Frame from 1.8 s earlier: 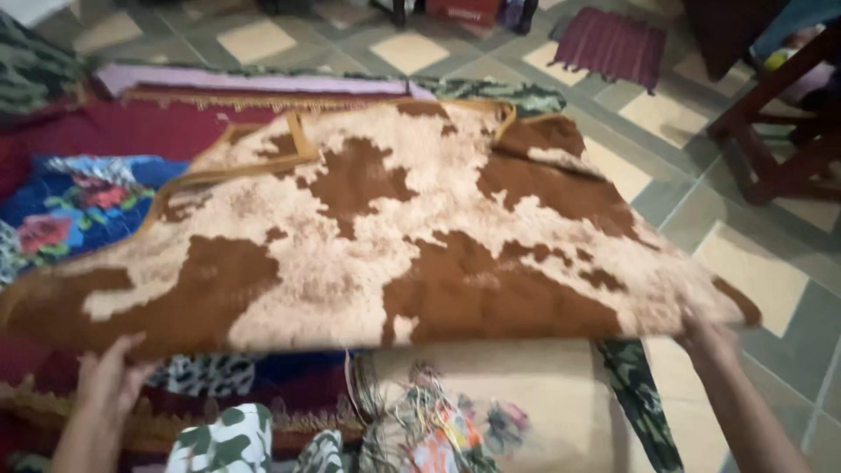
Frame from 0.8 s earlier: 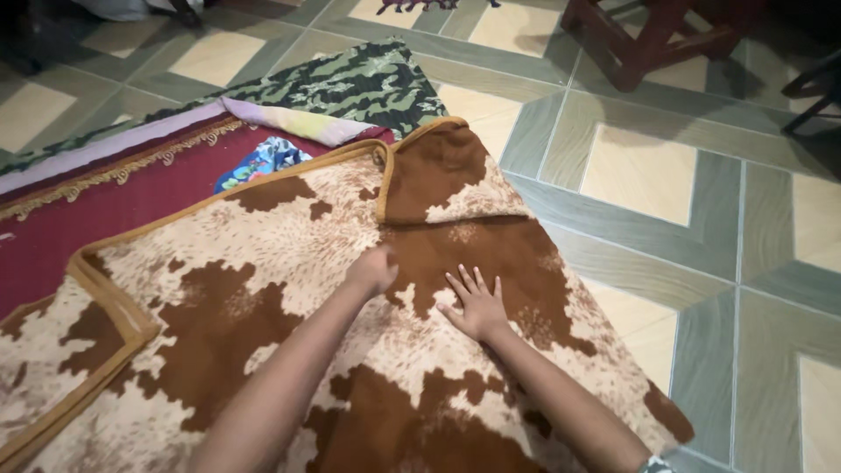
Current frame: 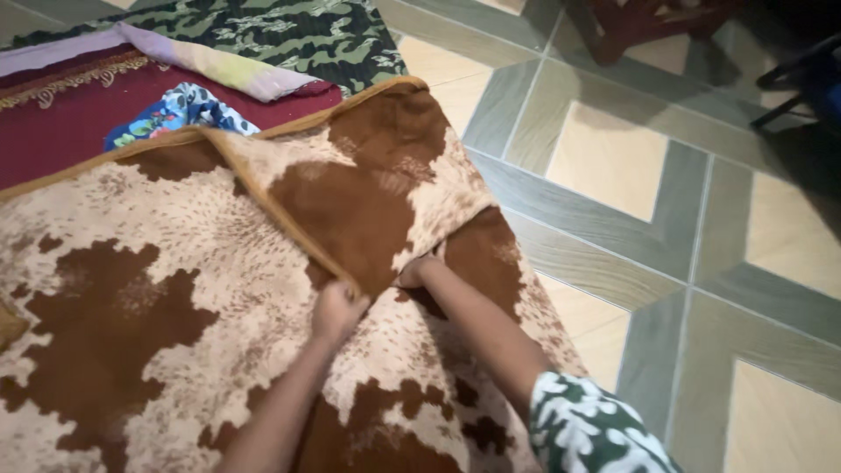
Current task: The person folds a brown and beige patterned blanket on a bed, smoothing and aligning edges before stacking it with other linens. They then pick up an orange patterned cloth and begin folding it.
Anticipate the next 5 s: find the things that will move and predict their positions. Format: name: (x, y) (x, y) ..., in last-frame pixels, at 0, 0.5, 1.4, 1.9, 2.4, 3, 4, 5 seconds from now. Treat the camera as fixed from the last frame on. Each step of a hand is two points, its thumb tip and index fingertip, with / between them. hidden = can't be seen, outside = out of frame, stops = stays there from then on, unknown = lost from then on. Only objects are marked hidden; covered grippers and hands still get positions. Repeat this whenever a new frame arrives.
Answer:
brown and beige patterned blanket: (269, 309) (258, 330) (270, 328) (270, 328) (270, 328) (258, 329) (168, 419) (183, 407)
left hand: (362, 291)/(352, 293) (392, 365)/(377, 362) (337, 311)/(350, 259) (203, 421)/(206, 378) (99, 436)/(82, 393) outside outside outside
right hand: (387, 286)/(395, 250) (375, 273)/(385, 223) (367, 291)/(396, 226) (358, 293)/(367, 240) (162, 421)/(162, 374) (171, 425)/(172, 379) (244, 472)/(216, 438) (515, 403)/(497, 376)

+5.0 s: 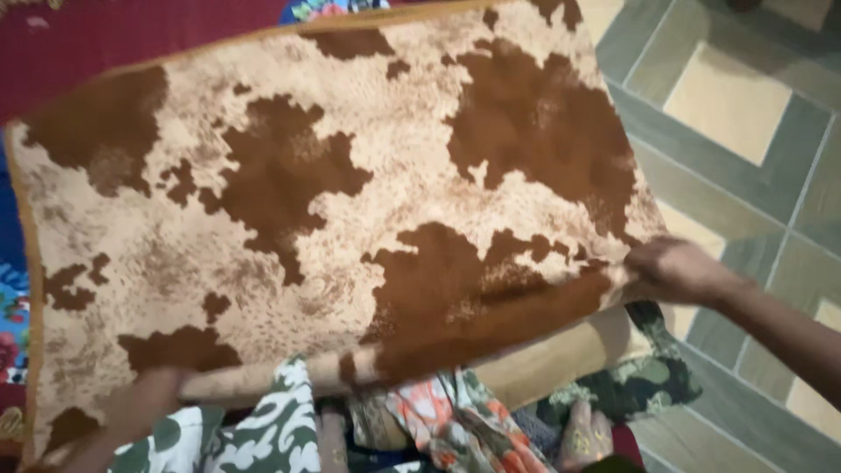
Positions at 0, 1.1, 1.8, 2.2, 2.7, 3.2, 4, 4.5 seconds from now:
brown and beige patterned blanket: (348, 217) (352, 161) (338, 87) (346, 92) (333, 107) (344, 135) (427, 73) (482, 96)
left hand: (180, 363)/(180, 342) (167, 276)/(180, 244) (204, 72)/(191, 48) (261, 190)/(266, 147) (210, 189)/(232, 155) (158, 226)/(164, 231) (410, 66)/(426, 30) (510, 164)/(538, 129)
right hand: (635, 284)/(623, 259) (647, 191)/(633, 178) (517, 29)/outside (467, 145)/(449, 111) (477, 142)/(458, 120) (359, 188)/(368, 146) (629, 46)/(581, 55) (642, 120)/(637, 145)

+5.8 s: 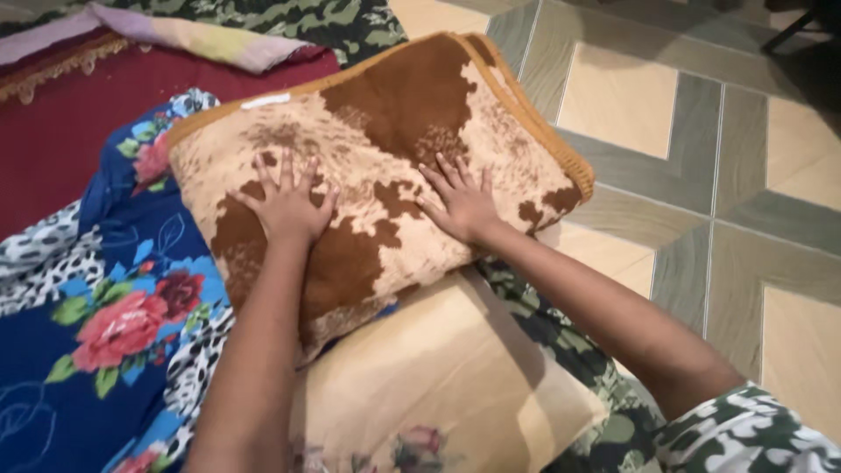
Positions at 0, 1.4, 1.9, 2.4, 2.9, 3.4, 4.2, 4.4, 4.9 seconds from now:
brown and beige patterned blanket: (374, 177) (374, 177) (374, 177) (374, 177) (387, 199) (370, 195) (356, 218) (353, 223) (362, 211)
left hand: (338, 192)/(314, 159) (342, 204)/(322, 169) (340, 253)/(319, 225) (366, 340)/(393, 309) (387, 335)/(400, 313) (360, 314)/(368, 308) (335, 319)/(330, 287) (376, 342)/(354, 287) (328, 289)/(326, 281)
right hand: (422, 205)/(427, 167) (388, 200)/(391, 154) (413, 220)/(416, 181) (497, 302)/(457, 294) (495, 291)/(470, 277) (467, 252)/(457, 234) (403, 297)/(388, 267) (404, 288)/(399, 262) (400, 272)/(402, 249)

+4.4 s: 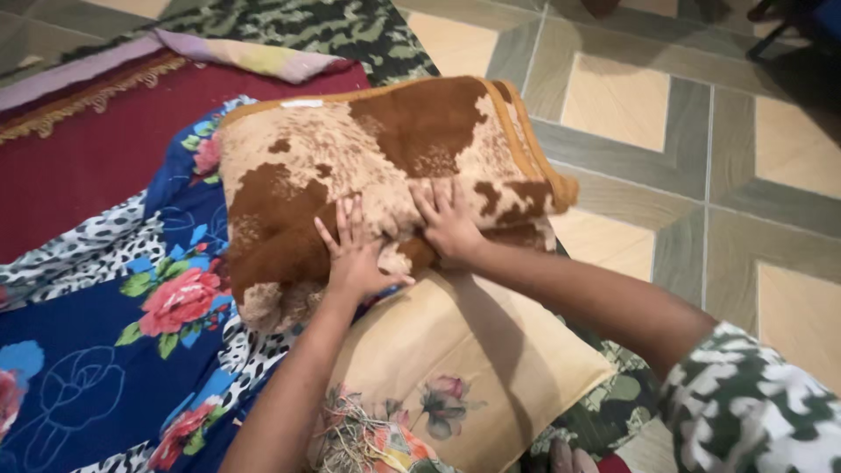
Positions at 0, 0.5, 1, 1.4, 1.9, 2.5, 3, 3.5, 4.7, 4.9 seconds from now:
brown and beige patterned blanket: (384, 194) (394, 181) (374, 206) hidden hidden hidden hidden hidden outside hidden
left hand: (410, 286)/(389, 239) (370, 233)/(368, 226) (226, 152)/(240, 106) unknown
right hand: (434, 242)/(429, 220) (433, 219)/(434, 200) (433, 165)/(436, 101) unknown

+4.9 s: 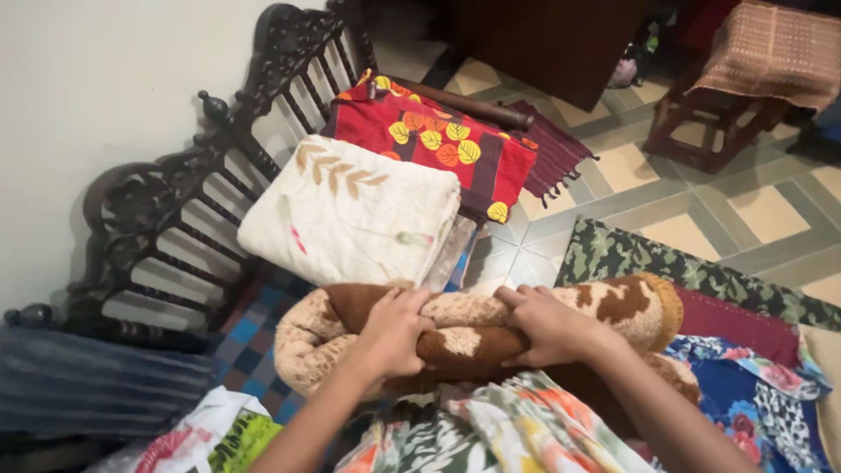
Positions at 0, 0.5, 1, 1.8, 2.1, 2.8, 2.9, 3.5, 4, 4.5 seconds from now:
brown and beige patterned blanket: (480, 338) (397, 219) (335, 192) (362, 229) (366, 223) (386, 228) (387, 226) (388, 215) stops
left hand: (427, 363)/(431, 335) (332, 194)/(325, 124) (287, 280)/(290, 268) (271, 295)/(293, 313) (302, 294)/(314, 296) (316, 284)/(307, 283) (309, 285)/(301, 287) (383, 270)/(368, 237) (380, 270)/(366, 240) (388, 265)/(374, 241)
right hand: (512, 368)/(508, 332) (411, 195)/(409, 136) (365, 294)/(354, 265) (476, 282)/(473, 293) (472, 287)/(472, 300) (477, 336)/(482, 331) (469, 334)/(489, 332) (407, 300)/(423, 255) (411, 300)/(424, 261) (458, 311)/(460, 280)

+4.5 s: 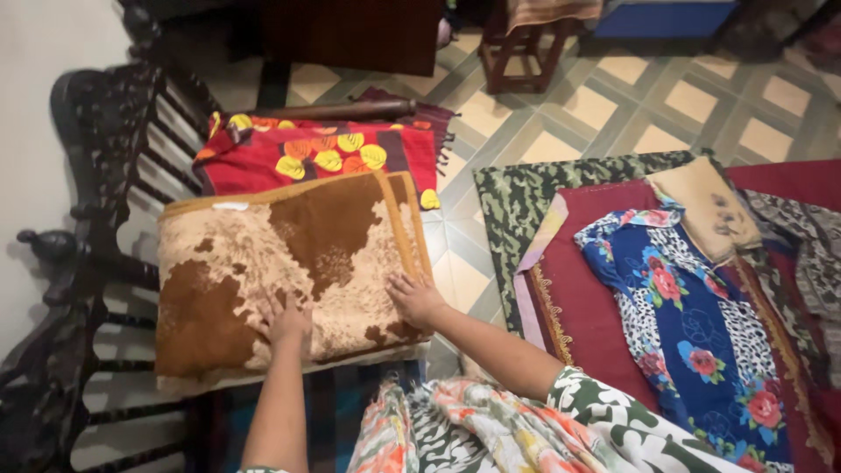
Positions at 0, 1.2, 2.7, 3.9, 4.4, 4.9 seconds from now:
left hand: (312, 303)/(286, 287) (455, 236)/(421, 196) (817, 336)/(831, 275) (786, 323)/(815, 270) (816, 325)/outside (804, 332)/(839, 286)
right hand: (397, 310)/(384, 282) (546, 300)/(557, 242) (718, 342)/(782, 313) (741, 349)/(791, 317) (753, 350)/(810, 322) (757, 359)/(818, 330)

